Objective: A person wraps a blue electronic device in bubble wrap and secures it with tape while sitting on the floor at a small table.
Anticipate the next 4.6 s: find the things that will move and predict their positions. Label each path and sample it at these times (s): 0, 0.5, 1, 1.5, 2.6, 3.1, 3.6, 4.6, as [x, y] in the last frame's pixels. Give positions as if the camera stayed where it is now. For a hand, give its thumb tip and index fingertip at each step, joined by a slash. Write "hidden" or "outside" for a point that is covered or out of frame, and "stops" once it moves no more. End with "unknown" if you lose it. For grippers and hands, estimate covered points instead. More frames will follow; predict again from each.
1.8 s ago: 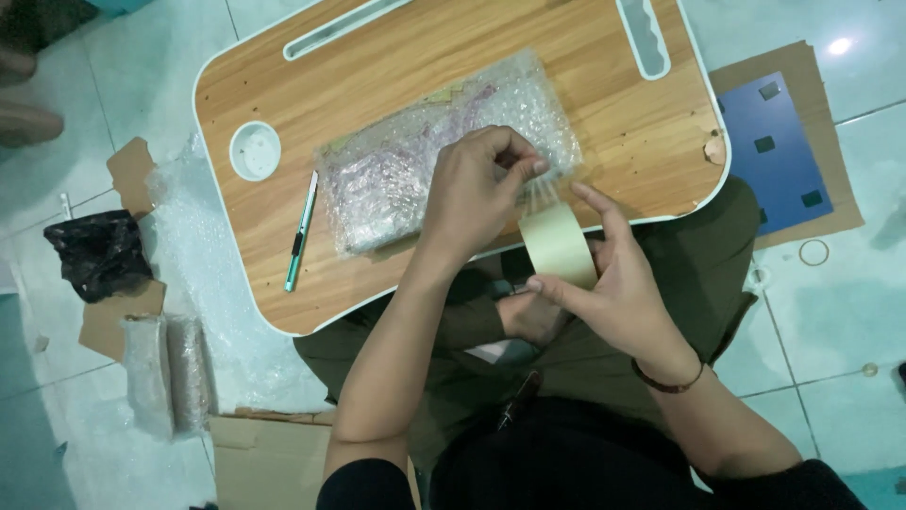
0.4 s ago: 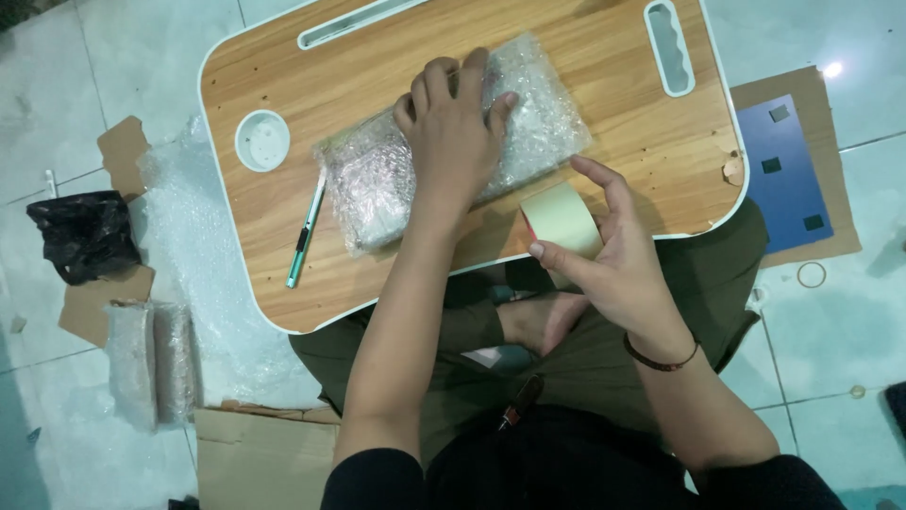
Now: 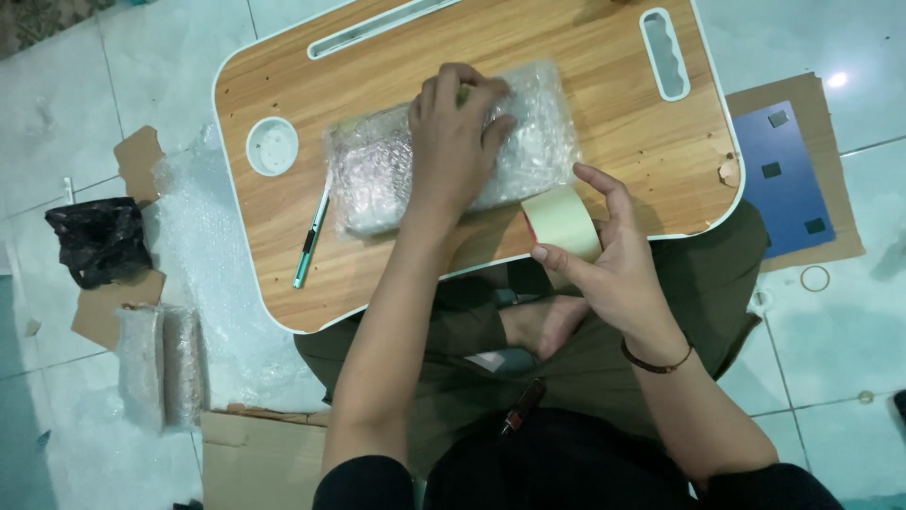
bubble-wrapped flat package: [453, 149] [447, 153] [454, 161] [457, 162] [477, 212] [458, 198] [472, 195] [466, 195]
roll of clear packing tape: [562, 229] [546, 251] [552, 257] [564, 241] [419, 106] [501, 94] [517, 103] [518, 102]
left hand: [508, 121]/[505, 94] [491, 156]/[485, 123] [495, 223]/[523, 139] [501, 205]/[513, 105] [413, 157]/[425, 132] [401, 166]/[398, 137] [428, 164]/[405, 122] [442, 154]/[398, 114]
right hand: [539, 257]/[576, 168] [523, 289]/[559, 185] [528, 292]/[563, 197] [546, 279]/[600, 185] [418, 119]/[387, 57] [497, 118]/[463, 49] [471, 73]/[489, 62] [466, 75]/[477, 66]

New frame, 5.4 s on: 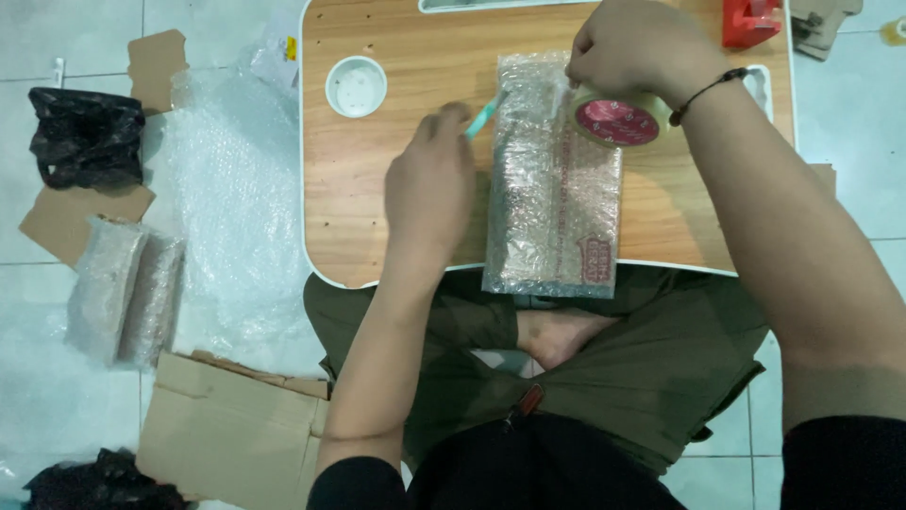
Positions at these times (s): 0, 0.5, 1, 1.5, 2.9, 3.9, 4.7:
bubble-wrapped flat package: [553, 177] [553, 177] [560, 176] [569, 180] [579, 122] [542, 191] [552, 204]
roll of clear packing tape: [619, 113] [615, 121] [626, 114] [703, 124] [757, 125] [753, 117] [753, 117]
teal utility knife: [474, 127] [488, 95] [500, 68] [498, 57] [398, 120] stops
left hand: [457, 146]/[463, 116] [526, 115]/[524, 97] [530, 87]/[478, 66] [558, 87]/[483, 72] [501, 193]/[486, 141] [490, 202]/[468, 160] [487, 197]/[441, 187]
right hand: [584, 72]/[583, 75] [575, 78]/[583, 76] [586, 70]/[593, 69] [654, 144]/[663, 122] [722, 171]/[718, 141] [709, 181]/[713, 156] [665, 210]/[674, 175]

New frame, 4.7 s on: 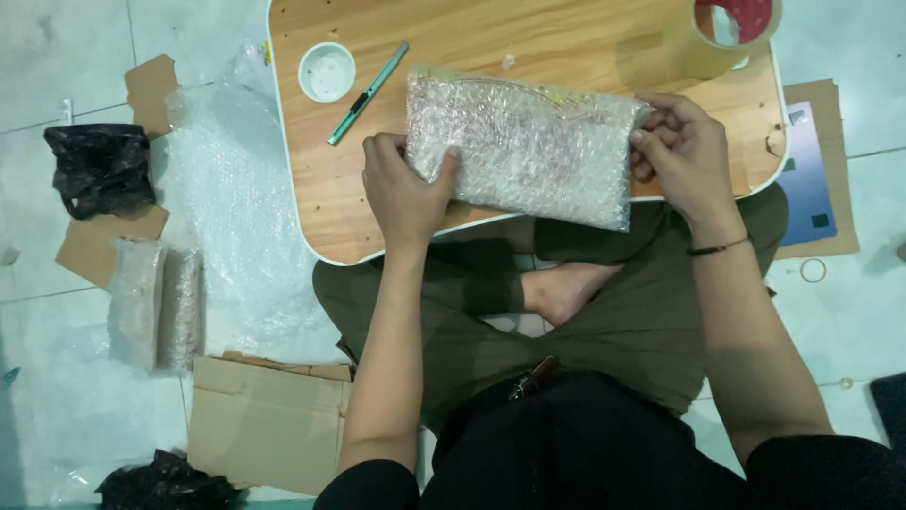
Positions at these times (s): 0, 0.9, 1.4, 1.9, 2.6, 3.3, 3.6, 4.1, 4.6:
left hand: [455, 151]/[410, 148] [416, 168]/[419, 177] [404, 170]/[415, 178] [401, 168]/[410, 177] [400, 172]/[411, 181] [386, 180]/[406, 190] [373, 180]/[391, 180] [284, 210]/[288, 199] [298, 221]/[299, 205]
right hand: [638, 138]/[642, 101] [637, 129]/[633, 110] [636, 129]/[633, 110] [648, 119]/[634, 116] [658, 111]/[629, 119] [657, 116]/[630, 125] [648, 125]/[633, 123] [795, 131]/[838, 97] [770, 129]/[770, 116]

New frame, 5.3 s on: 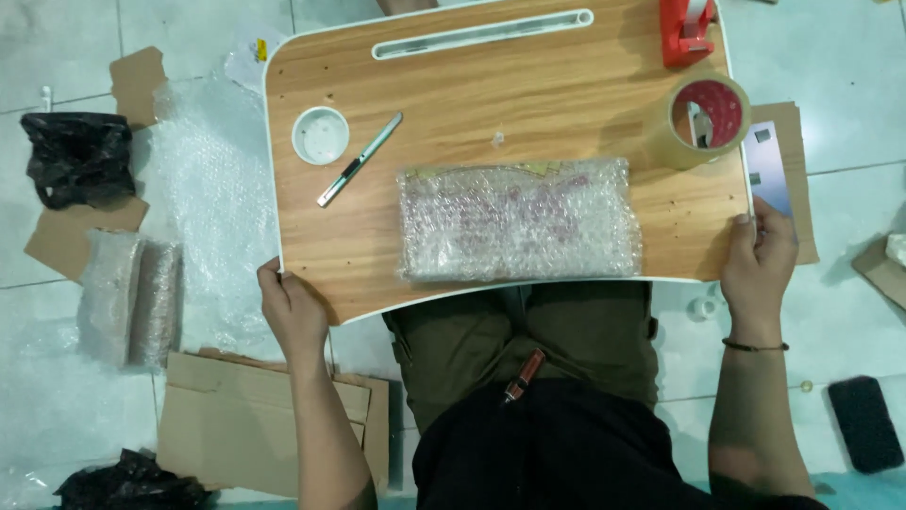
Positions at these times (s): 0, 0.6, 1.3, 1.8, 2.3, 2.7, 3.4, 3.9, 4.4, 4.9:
bubble-wrapped flat package: [517, 221] [517, 221] [515, 213] [514, 217] [520, 213] [523, 217] [518, 213] [510, 222] [484, 230] [408, 217]
left hand: [284, 282]/[288, 261] [295, 277]/[272, 242] [426, 247]/[406, 208] [413, 256]/[416, 251] [437, 286]/[416, 245] [428, 283]/[426, 273] [502, 242]/[511, 195] [437, 218]/[395, 173] [462, 331]/[422, 300] [426, 339]/[405, 307]
right hand: [744, 218]/[747, 203] [753, 228]/[760, 219] [621, 208]/[635, 189] [628, 224]/[630, 219] [615, 247]/[635, 222] [630, 251]/[635, 232] [559, 213]/[553, 176] [541, 210]/[562, 147] [549, 236]/[557, 232] [473, 293]/[464, 265]

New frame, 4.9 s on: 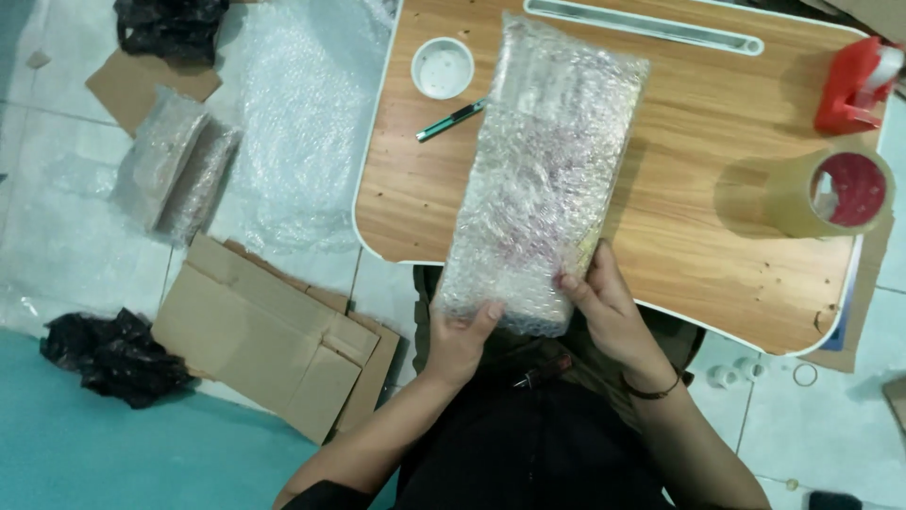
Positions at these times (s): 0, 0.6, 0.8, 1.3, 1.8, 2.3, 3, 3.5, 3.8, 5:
bubble-wrapped flat package: [541, 177] [348, 153] [224, 157] [94, 182] [120, 157] [131, 160] [135, 149] stops
left hand: [504, 304]/[489, 264] [281, 250]/[299, 223] [194, 239]/[207, 221] [61, 242]/[79, 227] [62, 203]/[96, 196] [110, 196]/[67, 215] [211, 307]/[184, 302] [348, 193]/[336, 177] [350, 193]/[335, 177] [202, 136]/[205, 139]
right hand: [566, 276]/[564, 245] [630, 238]/[632, 229] [630, 232]/[632, 225] [639, 201]/[643, 201] [671, 191]/[667, 200] [660, 187]/[652, 204] [649, 194]/[645, 202] [637, 204]/[638, 206] [635, 204]/[640, 206] [625, 208]/[629, 212]

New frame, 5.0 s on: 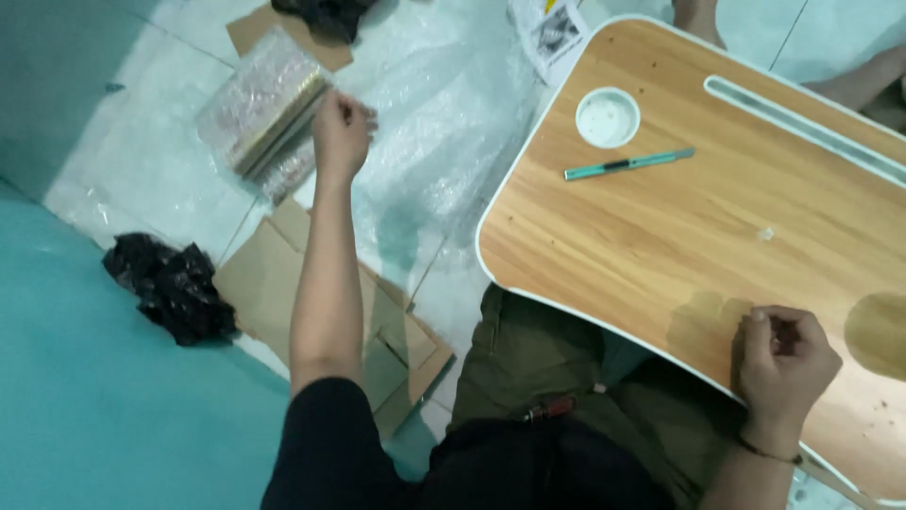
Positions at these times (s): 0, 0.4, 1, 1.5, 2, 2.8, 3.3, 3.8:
teal utility knife: [628, 163] [628, 163] [628, 163] [628, 163] [632, 168] [586, 113] stops
bubble wrap sheet: [425, 127] [381, 40] [689, 173] [727, 258] [787, 302] [738, 265] [724, 255] [707, 269]
left hand: [355, 108]/[357, 112] [359, 40]/[357, 10] [789, 306]/[780, 270] [739, 342]/[783, 304] [579, 186]/[584, 161] [564, 160]/[555, 150] [441, 173]/[429, 154] [425, 178]/[425, 179]
right hand: [760, 313]/[762, 318] [763, 316]/[766, 319] [860, 333]/[784, 266] [832, 340]/[879, 330] [770, 351]/[822, 322] [668, 330]/[693, 279] [651, 358]/[687, 283] [659, 362]/[693, 294]

